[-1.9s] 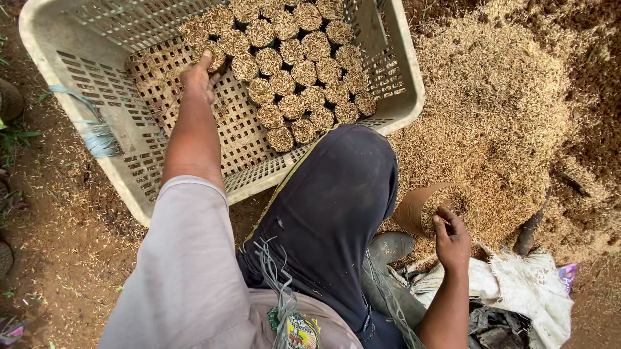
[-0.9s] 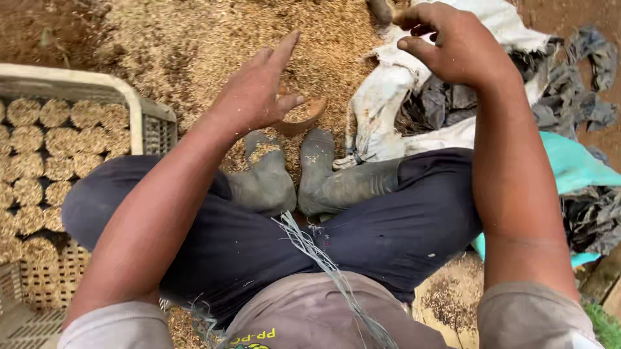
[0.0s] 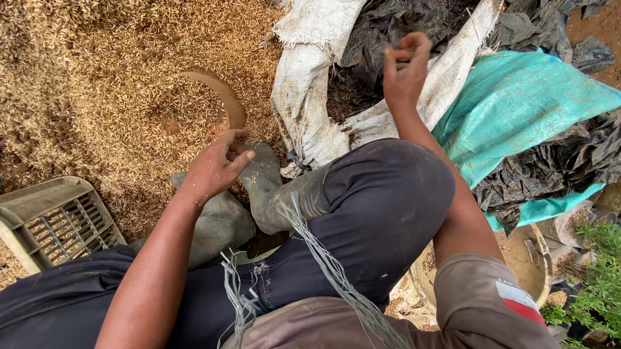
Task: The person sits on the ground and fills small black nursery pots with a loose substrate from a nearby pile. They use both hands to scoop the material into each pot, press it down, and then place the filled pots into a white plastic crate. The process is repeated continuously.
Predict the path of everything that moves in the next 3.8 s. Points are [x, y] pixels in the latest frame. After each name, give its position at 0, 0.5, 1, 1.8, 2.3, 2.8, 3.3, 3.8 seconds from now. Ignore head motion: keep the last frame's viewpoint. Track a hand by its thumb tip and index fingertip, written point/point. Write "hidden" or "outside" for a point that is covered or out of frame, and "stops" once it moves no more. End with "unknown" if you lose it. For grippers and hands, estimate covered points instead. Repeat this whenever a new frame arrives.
small black plastic nursery pot: hidden hidden [380, 67] [283, 114] [157, 61] [150, 61] [156, 58] [171, 70]
left hand: [254, 155]/[243, 133] [253, 149]/[242, 131] [249, 145]/[238, 127] [263, 127]/[251, 91] [142, 70]/[172, 80] [131, 69]/[173, 85] [133, 69]/[156, 62] [143, 62]/[151, 56]
right hand: [383, 53]/[400, 44] [354, 83]/[358, 79] [372, 71]/[379, 53] [282, 90]/[279, 79] unknown

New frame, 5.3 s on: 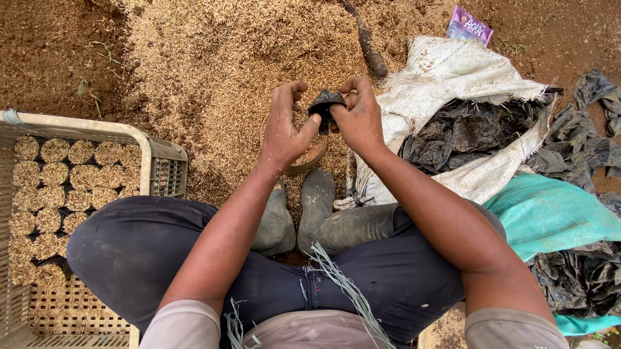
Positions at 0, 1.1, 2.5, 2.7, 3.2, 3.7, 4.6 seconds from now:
small black plastic nursery pot: [326, 107] [280, 138] [289, 133] [288, 134] [291, 134] [290, 137] [290, 142]
left hand: [311, 115]/[299, 88] [275, 134]/[277, 126] [281, 120]/[281, 121] [268, 129]/[272, 130] [276, 142]/[272, 137] [287, 136]/[269, 150] [288, 131]/[272, 136]
right hand: [333, 108]/[341, 91] [273, 100]/[272, 88] [305, 72]/[301, 75] [296, 88]/[293, 77] [298, 128]/[296, 112] [325, 90]/[330, 99] [306, 98]/[311, 79]

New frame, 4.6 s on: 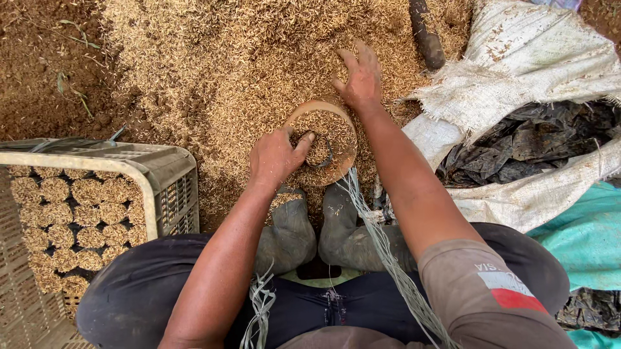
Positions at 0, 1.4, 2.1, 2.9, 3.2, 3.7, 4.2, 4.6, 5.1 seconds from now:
small black plastic nursery pot: [313, 148] [319, 138] [316, 143] [310, 155] [314, 153] [315, 144] [313, 142] [298, 149] [305, 140]
left hand: [312, 138]/[292, 137] [306, 141]/[287, 140] [316, 146]/[291, 160] [312, 156]/[292, 175] [313, 154]/[295, 172] [313, 145]/[296, 164] [297, 135]/[289, 135] [279, 131]/[284, 127] [289, 125]/[291, 126]
right hand: [332, 79]/[339, 53] [327, 141]/[328, 118] [349, 93]/[367, 91] [327, 88]/[322, 60] [320, 87]/[337, 54] [380, 49]/[362, 53] [334, 89]/[323, 83] [292, 167]/[296, 126] [302, 164]/[307, 116]

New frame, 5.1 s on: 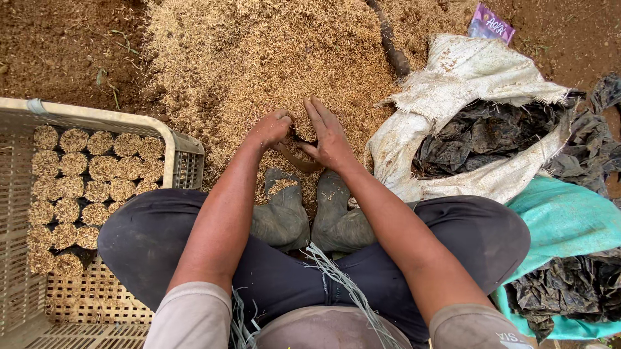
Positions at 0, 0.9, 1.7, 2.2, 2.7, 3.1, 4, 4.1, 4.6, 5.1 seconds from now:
small black plastic nursery pot: [303, 131] [209, 86] [72, 269] [107, 233] [84, 257] [84, 257] hidden hidden hidden hidden
left hand: [289, 121]/[290, 125] [200, 79]/[181, 63] [48, 276]/[64, 273] [89, 234]/[99, 252] [66, 130]/[93, 150] [361, 127]/[359, 87] [350, 171]/[344, 163] [354, 171]/[348, 162] [359, 175]/[350, 170] [387, 172]/[383, 168]
right hand: [300, 148]/[307, 102] [311, 93]/[304, 101] [343, 50]/[346, 35] [336, 70]/[332, 65] [336, 55]/[351, 78] [414, 91]/[422, 107] [460, 156]/[466, 154] [459, 154]/[465, 151] [452, 157]/[447, 158] [455, 155]/[468, 146]

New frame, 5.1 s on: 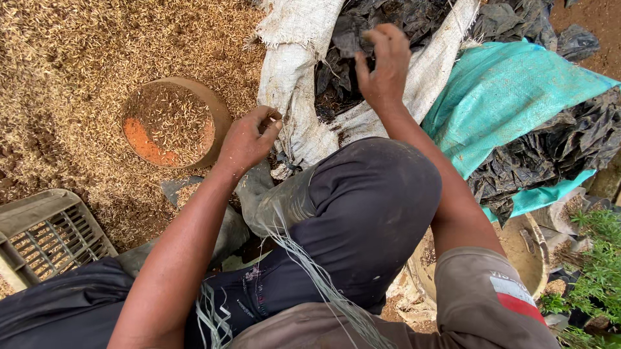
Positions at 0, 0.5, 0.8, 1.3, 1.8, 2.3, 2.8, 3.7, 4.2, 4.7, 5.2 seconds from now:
small black plastic nursery pot: hidden hidden hidden hidden [326, 76] [334, 68] [333, 76] [193, 16] [43, 71] [128, 116] [165, 108]
left hand: [279, 124]/[276, 119] [306, 104]/[297, 63] [300, 96]/[289, 53] [297, 90]/[285, 55] [300, 89]/[288, 55] [323, 72]/[318, 75] [319, 80]/[320, 56] [182, 33]/[173, 60] [25, 76]/outside [104, 110]/[101, 95] [148, 98]/[151, 96]
right hand: [358, 60]/[367, 44] [364, 74]/[365, 50] [328, 84]/[334, 65] [377, 45]/[368, 49] [314, 76]/[325, 61] [338, 55]/[328, 64] [336, 53]/[330, 81] [218, 44]/[227, 21] [81, 60]/[72, 40] [167, 108]/[135, 74] [115, 101]/[84, 85]

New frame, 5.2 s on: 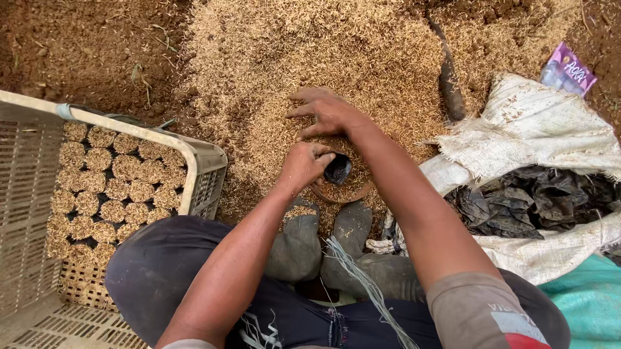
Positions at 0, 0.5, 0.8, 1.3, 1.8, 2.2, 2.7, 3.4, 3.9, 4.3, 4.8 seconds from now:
small black plastic nursery pot: [337, 169] [338, 169] [335, 164] [334, 162] [329, 157] [332, 158] [337, 158] [325, 158] [333, 171] [333, 176] [336, 170]
left hand: [333, 157]/[332, 154] [332, 160]/[332, 156] [329, 152]/[331, 155] [323, 150]/[323, 158] [318, 154]/[319, 153] [324, 160]/[319, 159] [326, 154]/[326, 146] [312, 154]/[312, 154] [325, 162]/[314, 167] [332, 167]/[330, 164] [332, 158]/[323, 165]
right hand: [304, 139]/[292, 116] [363, 133]/[371, 107] [399, 121]/[389, 115] [367, 131]/[351, 121] [335, 162]/[344, 143] [337, 164]/[344, 141] [338, 168]/[346, 137] [333, 160]/[337, 142] [377, 125]/[399, 127] [322, 120]/[366, 83] [314, 125]/[328, 95]

